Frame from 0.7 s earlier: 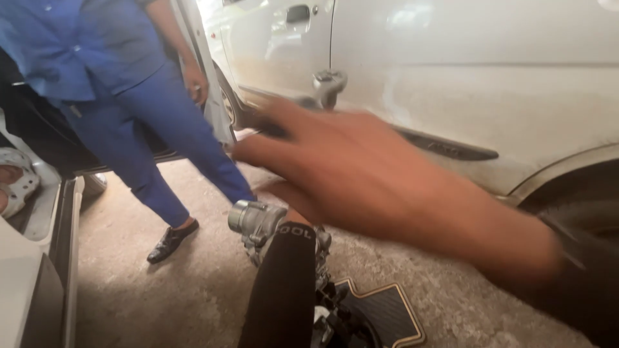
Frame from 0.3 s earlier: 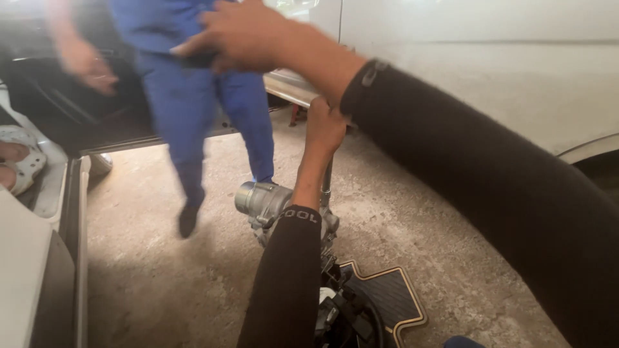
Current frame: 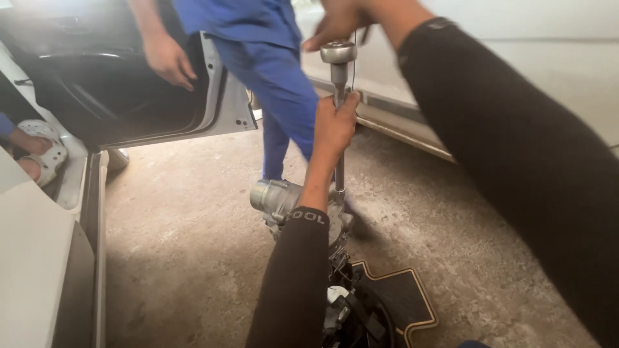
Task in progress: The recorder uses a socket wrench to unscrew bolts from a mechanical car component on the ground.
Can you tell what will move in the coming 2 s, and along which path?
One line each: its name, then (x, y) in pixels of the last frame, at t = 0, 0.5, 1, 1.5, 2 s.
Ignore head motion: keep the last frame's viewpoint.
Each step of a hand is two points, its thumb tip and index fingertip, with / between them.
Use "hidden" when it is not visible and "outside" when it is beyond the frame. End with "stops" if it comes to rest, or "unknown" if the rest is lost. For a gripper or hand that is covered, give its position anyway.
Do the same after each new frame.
ratchet socket wrench with extension bar: (339, 77) (347, 70) (334, 53) (331, 75) (340, 74)
right hand: (306, 50)/(314, 36) (422, 77)/(435, 48) (253, 150)/(213, 104) (282, 53)/(288, 42) (433, 54)/(446, 47)

